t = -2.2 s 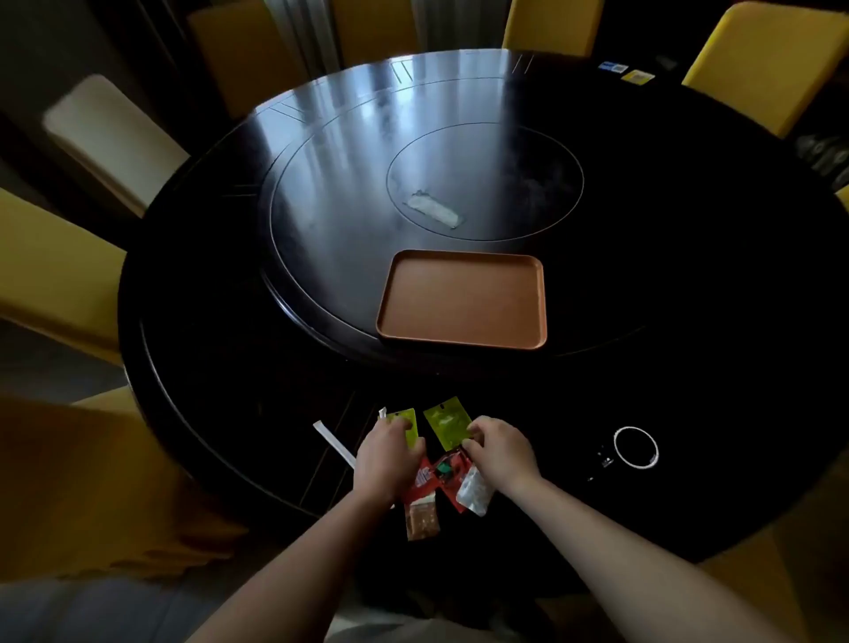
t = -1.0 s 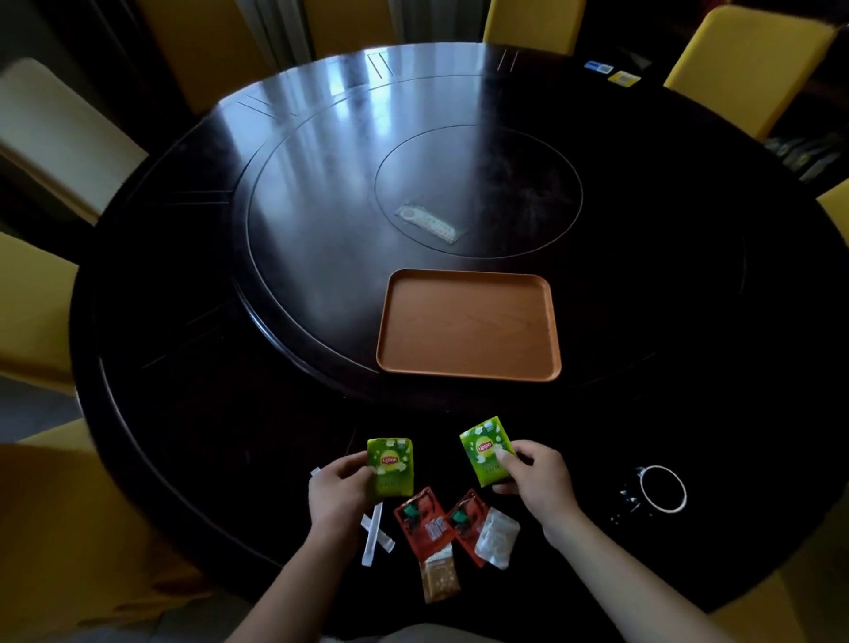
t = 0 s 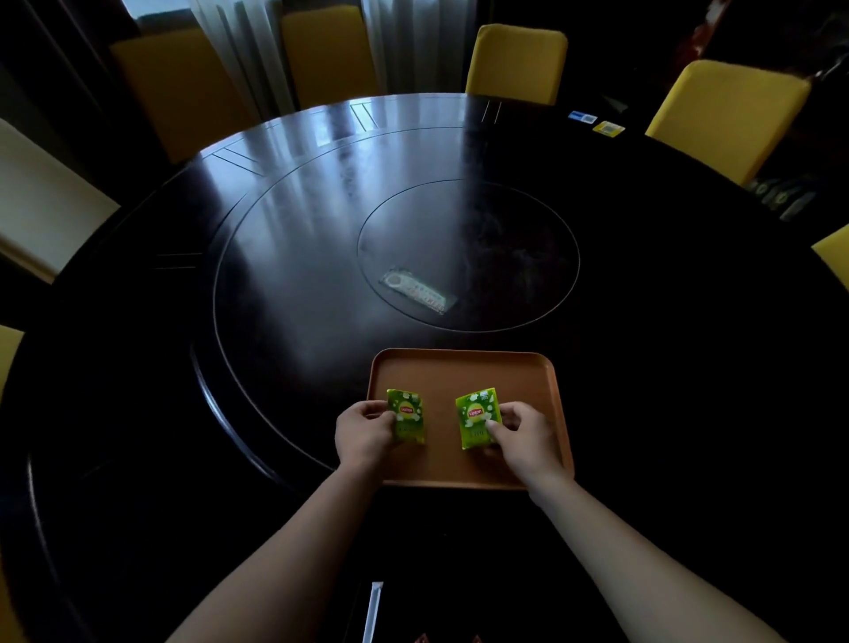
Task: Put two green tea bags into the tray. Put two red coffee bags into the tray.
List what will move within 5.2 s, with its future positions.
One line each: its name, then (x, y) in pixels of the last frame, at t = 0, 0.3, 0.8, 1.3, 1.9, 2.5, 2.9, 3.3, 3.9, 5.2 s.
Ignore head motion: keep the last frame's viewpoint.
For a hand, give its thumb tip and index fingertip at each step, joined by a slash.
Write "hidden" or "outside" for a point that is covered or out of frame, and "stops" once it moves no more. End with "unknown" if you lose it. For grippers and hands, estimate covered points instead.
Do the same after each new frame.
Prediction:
green tea bag: (406, 416) (411, 416) (411, 411) (409, 390) (407, 378) stops
green tea bag: (479, 418) (476, 418) (465, 407) (453, 390) (447, 381) stops
red coffee bag: outside outside outside outside outside outside outside outside outside (502, 641)
left hand: (393, 413)/(389, 407) (408, 442)/(412, 415) (413, 433)/(422, 413) (405, 411)/(409, 391) (407, 402)/(403, 386) (403, 395)/(402, 382) (407, 394)/(404, 383) (401, 392)/(399, 377) outside/(401, 612) outside
right hand: (489, 422)/(490, 415) (495, 439)/(496, 413) (464, 431)/(465, 404) (447, 410)/(456, 385) (442, 400)/(449, 373) (437, 394)/(448, 370) (437, 394)/(447, 369) (443, 395)/(449, 371) (465, 599)/(463, 585) (510, 636)/outside

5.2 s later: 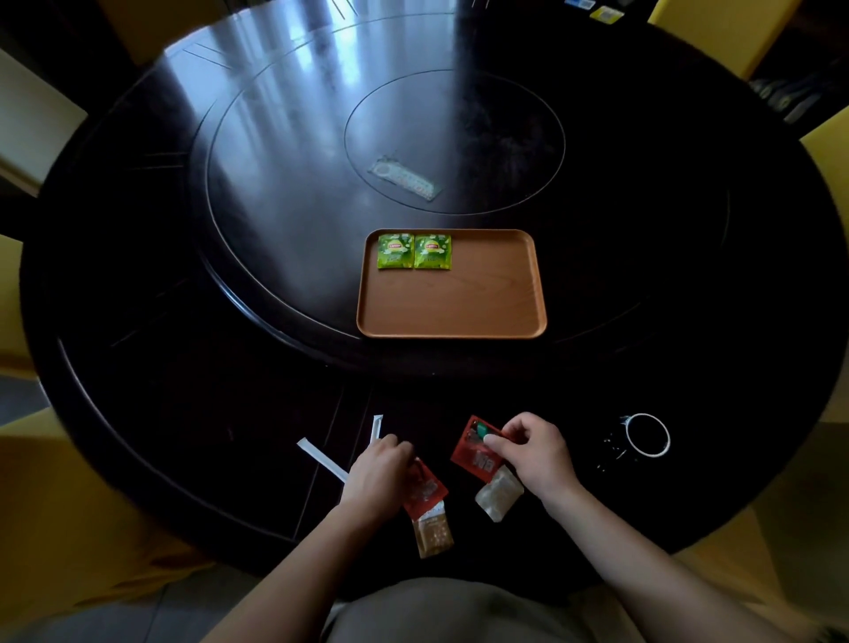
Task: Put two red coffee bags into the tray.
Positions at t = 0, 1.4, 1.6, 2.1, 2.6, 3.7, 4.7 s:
red coffee bag: (421, 488) (399, 283) (402, 295) (400, 296) (404, 300) (400, 289) (395, 285)
red coffee bag: (480, 447) (464, 272) (454, 281) (455, 294) (455, 305) (445, 293) (431, 286)
left hand: (414, 463)/(406, 467) (391, 306)/(397, 287) (401, 320)/(400, 301) (397, 325)/(401, 305) (403, 319)/(410, 295) (401, 314)/(401, 297) (401, 313)/(402, 286)
right hand: (486, 439)/(504, 443) (479, 275)/(477, 270) (473, 290)/(467, 286) (478, 305)/(469, 288) (470, 308)/(459, 293) (442, 309)/(450, 288) (430, 302)/(443, 283)

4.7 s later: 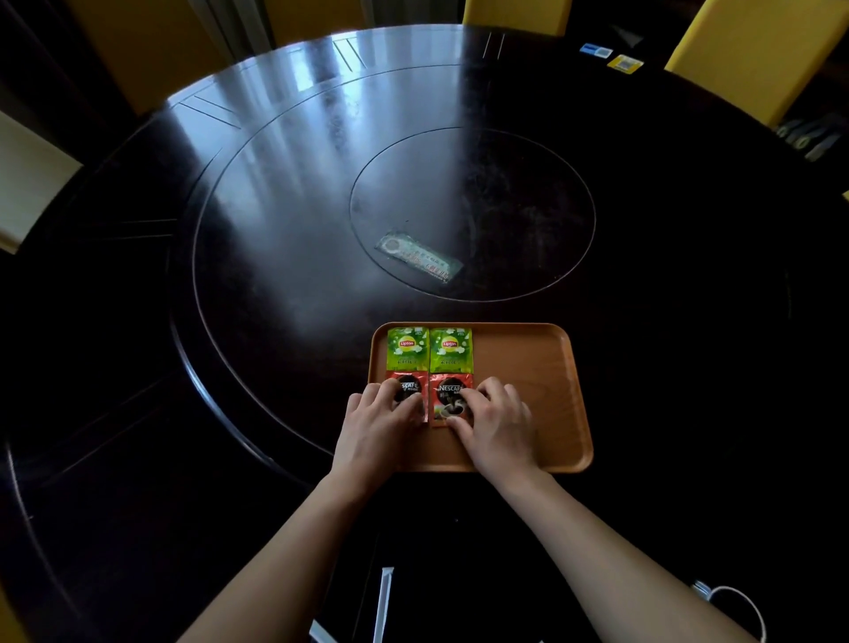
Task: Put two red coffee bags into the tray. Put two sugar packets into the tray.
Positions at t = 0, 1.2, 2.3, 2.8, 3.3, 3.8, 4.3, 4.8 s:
brown sugar packet: hidden outside outside outside (423, 642) (404, 464) (409, 448) (407, 447)
brown sugar packet: outside outside outside outside (517, 585) (505, 459) (509, 447) (487, 445)
left hand: (414, 434)/(415, 398) (379, 595)/(380, 583) outside outside (409, 613)/(416, 619) (392, 448)/(395, 448) (402, 473)/(406, 450) (415, 479)/(414, 450)
right hand: (450, 419)/(464, 392) (498, 569)/(497, 556) outside outside (520, 612)/(530, 612) (511, 469)/(519, 471) (531, 459)/(531, 444) (485, 448)/(500, 432)

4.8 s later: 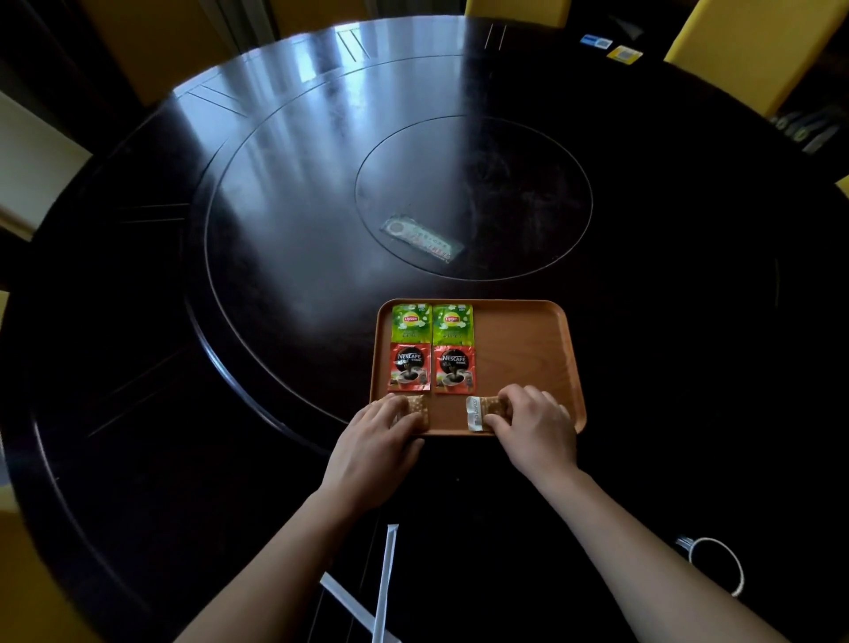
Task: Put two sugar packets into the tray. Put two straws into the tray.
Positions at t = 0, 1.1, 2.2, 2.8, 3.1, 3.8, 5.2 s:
brown sugar packet: (487, 414) (449, 411) (451, 402) stops
white paper-wrapped straw: (361, 613) (361, 613) (361, 613) (328, 636) outside (355, 594) (512, 367)
white paper-wrapped straw: (383, 593) (383, 593) (383, 593) (378, 599) (397, 598) (461, 564) (546, 371)
left hand: (419, 440)/(418, 415) (414, 445)/(416, 415) (337, 582)/(320, 627) (330, 596)/(329, 629) (323, 601)/(326, 627) (369, 548)/(367, 551) (501, 370)/(500, 348)
right hand: (485, 414)/(498, 399) (449, 410)/(460, 403) (393, 574)/(409, 585) (369, 588)/(394, 583) (396, 586)/(403, 580) (469, 542)/(474, 547) (543, 366)/(541, 356)

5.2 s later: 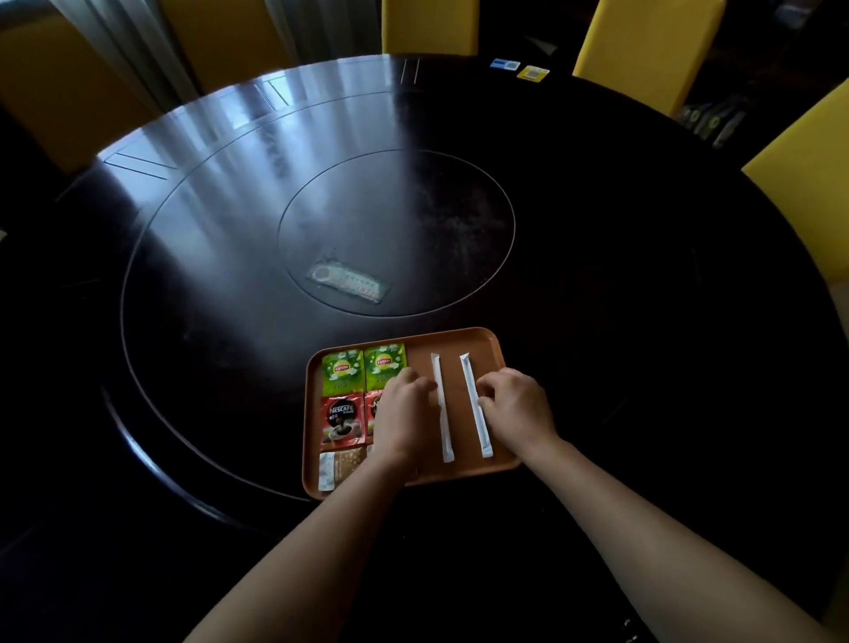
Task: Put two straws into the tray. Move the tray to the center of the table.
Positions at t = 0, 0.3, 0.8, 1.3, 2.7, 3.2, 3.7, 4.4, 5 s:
white paper-wrapped straw: (442, 407) (443, 408) (445, 407) (419, 224) stops
white paper-wrapped straw: (476, 406) (475, 405) (469, 401) (436, 221) stops
brown rectangular tray: (409, 410) (409, 410) (409, 410) (409, 410) (407, 385) (404, 325) (405, 306) (401, 300) (397, 252)
left hand: (437, 408)/(435, 385) (449, 433)/(443, 394) (447, 425)/(444, 389) (332, 449)/(330, 438) (306, 419)/(310, 420) (315, 352)/(317, 355) (321, 330)/(321, 335) (350, 364)/(322, 339) (350, 307)/(325, 289)
right hand: (479, 398)/(477, 387) (468, 410)/(469, 389) (462, 405)/(464, 379) (508, 405)/(513, 391) (506, 381)/(513, 383) (494, 319)/(499, 322) (488, 302)/(496, 304) (467, 348)/(490, 324) (455, 293)/(475, 273)

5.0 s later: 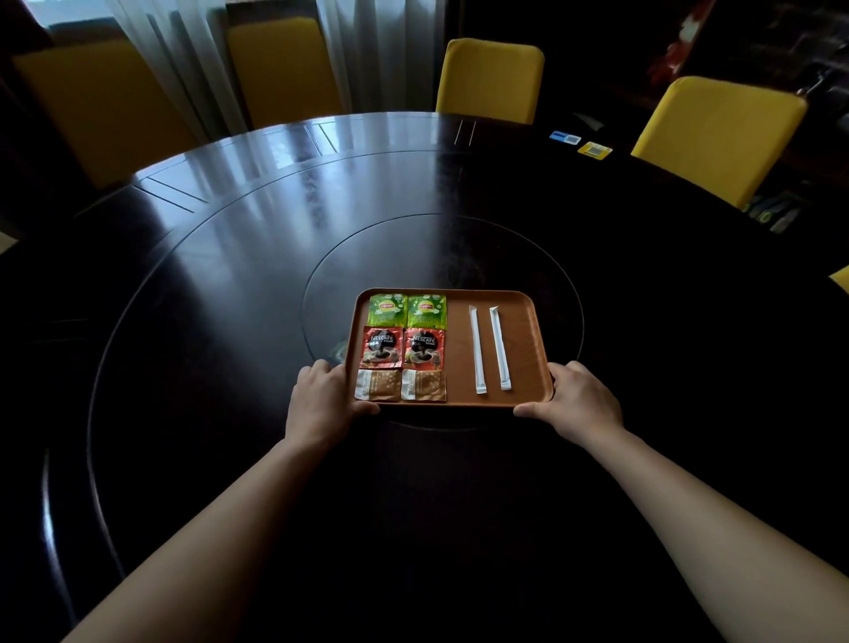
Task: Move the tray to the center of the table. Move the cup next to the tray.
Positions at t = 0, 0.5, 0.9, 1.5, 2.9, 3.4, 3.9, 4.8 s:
brown rectangular tray: (447, 346) (446, 313) (443, 304) (443, 303) (441, 316) stops
left hand: (378, 405)/(350, 375) (382, 365)/(355, 340) (380, 354)/(353, 331) (392, 366)/(351, 329) (488, 547)/(452, 475) (486, 549)/(453, 478) (482, 548)/(450, 479) (472, 550)/(446, 480)
right hand: (512, 406)/(538, 382) (505, 365)/(530, 346) (500, 355)/(523, 337) (504, 358)/(537, 331) outside outside outside outside

